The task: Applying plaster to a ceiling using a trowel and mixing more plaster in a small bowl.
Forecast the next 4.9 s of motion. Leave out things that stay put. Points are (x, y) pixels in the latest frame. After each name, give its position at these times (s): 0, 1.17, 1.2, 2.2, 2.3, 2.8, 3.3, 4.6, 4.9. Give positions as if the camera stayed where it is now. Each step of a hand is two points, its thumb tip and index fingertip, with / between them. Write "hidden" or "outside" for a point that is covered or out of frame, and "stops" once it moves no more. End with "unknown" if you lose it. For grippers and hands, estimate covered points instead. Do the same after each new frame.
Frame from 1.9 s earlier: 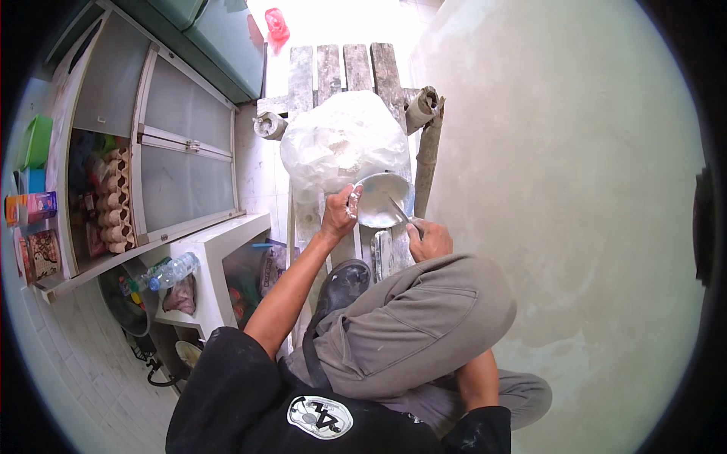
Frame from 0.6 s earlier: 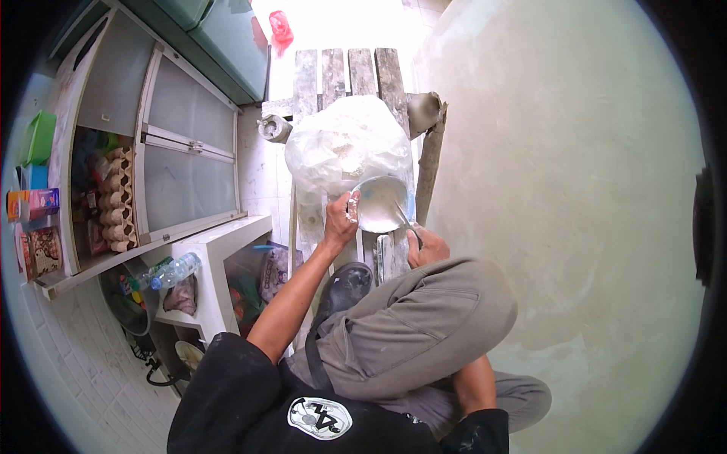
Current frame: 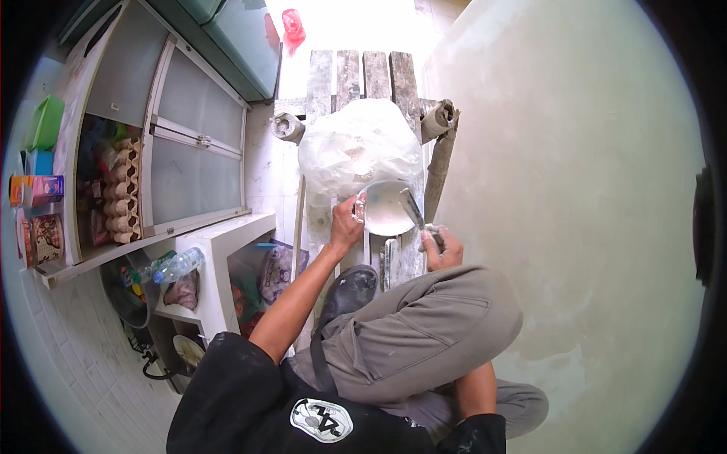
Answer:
putty knife with black handle: (419, 218) (421, 227) (420, 224) (425, 225) (415, 227) (422, 248) (396, 190) (373, 163) (380, 163)
right hand: (422, 232)/(421, 229) (427, 234)/(426, 243) (425, 231)/(426, 240) (427, 235)/(429, 226) (419, 238)/(417, 226) (425, 251)/(434, 249) (402, 200)/(406, 203) (379, 170)/(387, 179) (384, 170)/(385, 184)

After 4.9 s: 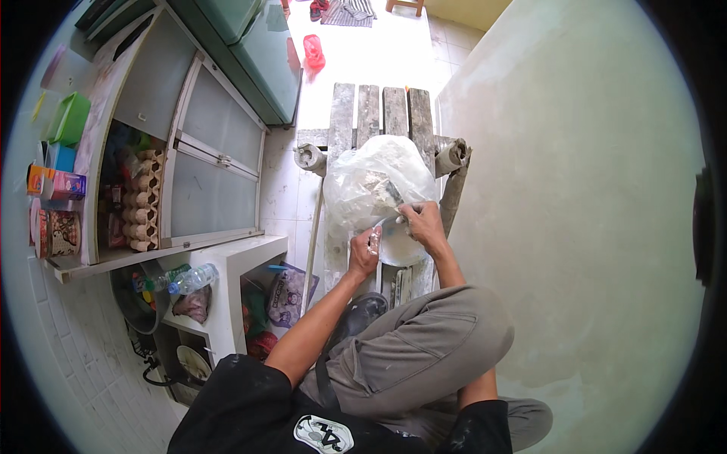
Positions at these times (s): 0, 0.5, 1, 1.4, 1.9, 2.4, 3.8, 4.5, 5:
putty knife with black handle: (396, 197) (429, 231) (429, 252) (438, 244) (429, 255) (398, 206) (426, 245) (418, 260) (415, 265)
right hand: (400, 204)/(400, 218) (434, 236)/(435, 247) (428, 261)/(430, 258) (439, 250)/(443, 250) (434, 266)/(435, 262) (403, 217)/(408, 223) (426, 266)/(430, 259) (422, 266)/(423, 264) (421, 274)/(422, 269)

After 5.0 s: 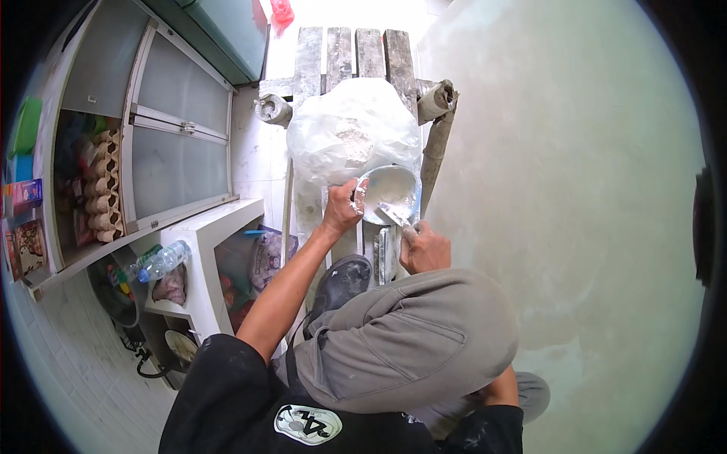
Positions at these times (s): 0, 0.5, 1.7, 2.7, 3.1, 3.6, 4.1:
putty knife with black handle: (398, 220) (405, 201) (426, 205) (400, 214) (404, 216) (401, 216) (418, 209)
right hand: (406, 230)/(406, 225) (408, 222)/(409, 212) (429, 216)/(427, 215) (403, 233)/(403, 224) (406, 230)/(406, 225) (408, 224)/(409, 221) (419, 216)/(419, 214)

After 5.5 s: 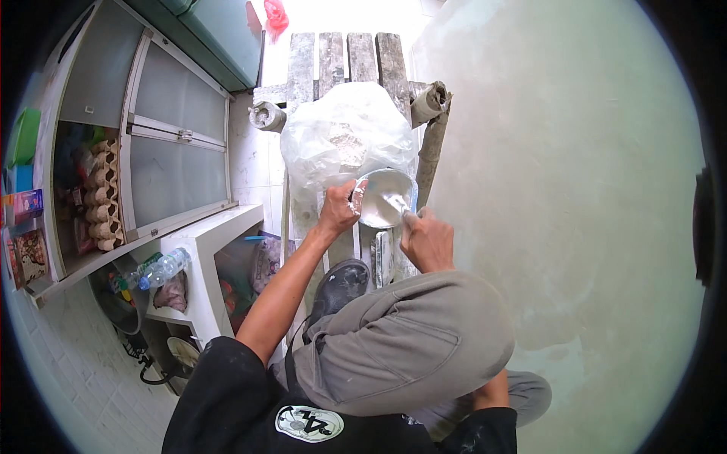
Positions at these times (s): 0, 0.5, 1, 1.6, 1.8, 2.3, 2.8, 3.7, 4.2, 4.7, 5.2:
putty knife with black handle: (401, 208) (394, 196) (390, 219) (403, 199) (403, 217) (407, 205) (393, 228) (402, 236) (394, 218) (406, 240) (397, 220)
right hand: (403, 224)/(404, 221) (399, 222)/(396, 213) (400, 227)/(392, 219) (415, 218)/(409, 214) (410, 226)/(405, 219) (409, 222)/(411, 218) (400, 239)/(400, 230) (405, 260)/(401, 245) (402, 227)/(400, 231) (418, 243)/(422, 249) (399, 243)/(400, 223)

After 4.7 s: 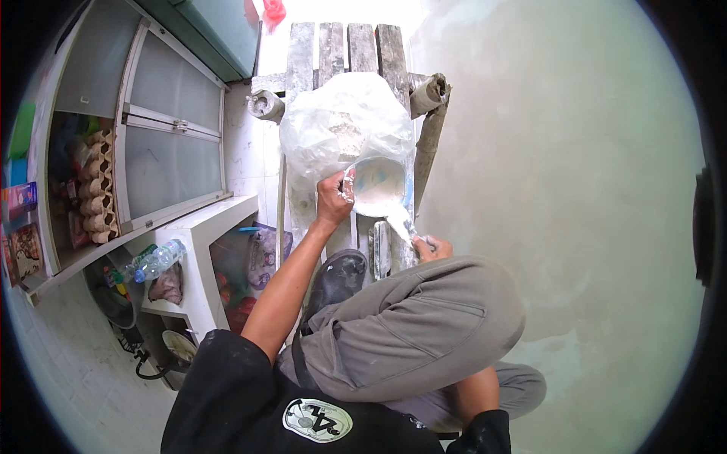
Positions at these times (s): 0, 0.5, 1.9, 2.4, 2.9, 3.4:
putty knife with black handle: (404, 230) (396, 211) (412, 227) (413, 225) (421, 221) (400, 209)
right hand: (417, 234)/(420, 240) (398, 233)/(399, 214) (409, 256)/(409, 234) (412, 246)/(405, 228) (419, 237)/(418, 234) (400, 214)/(398, 234)

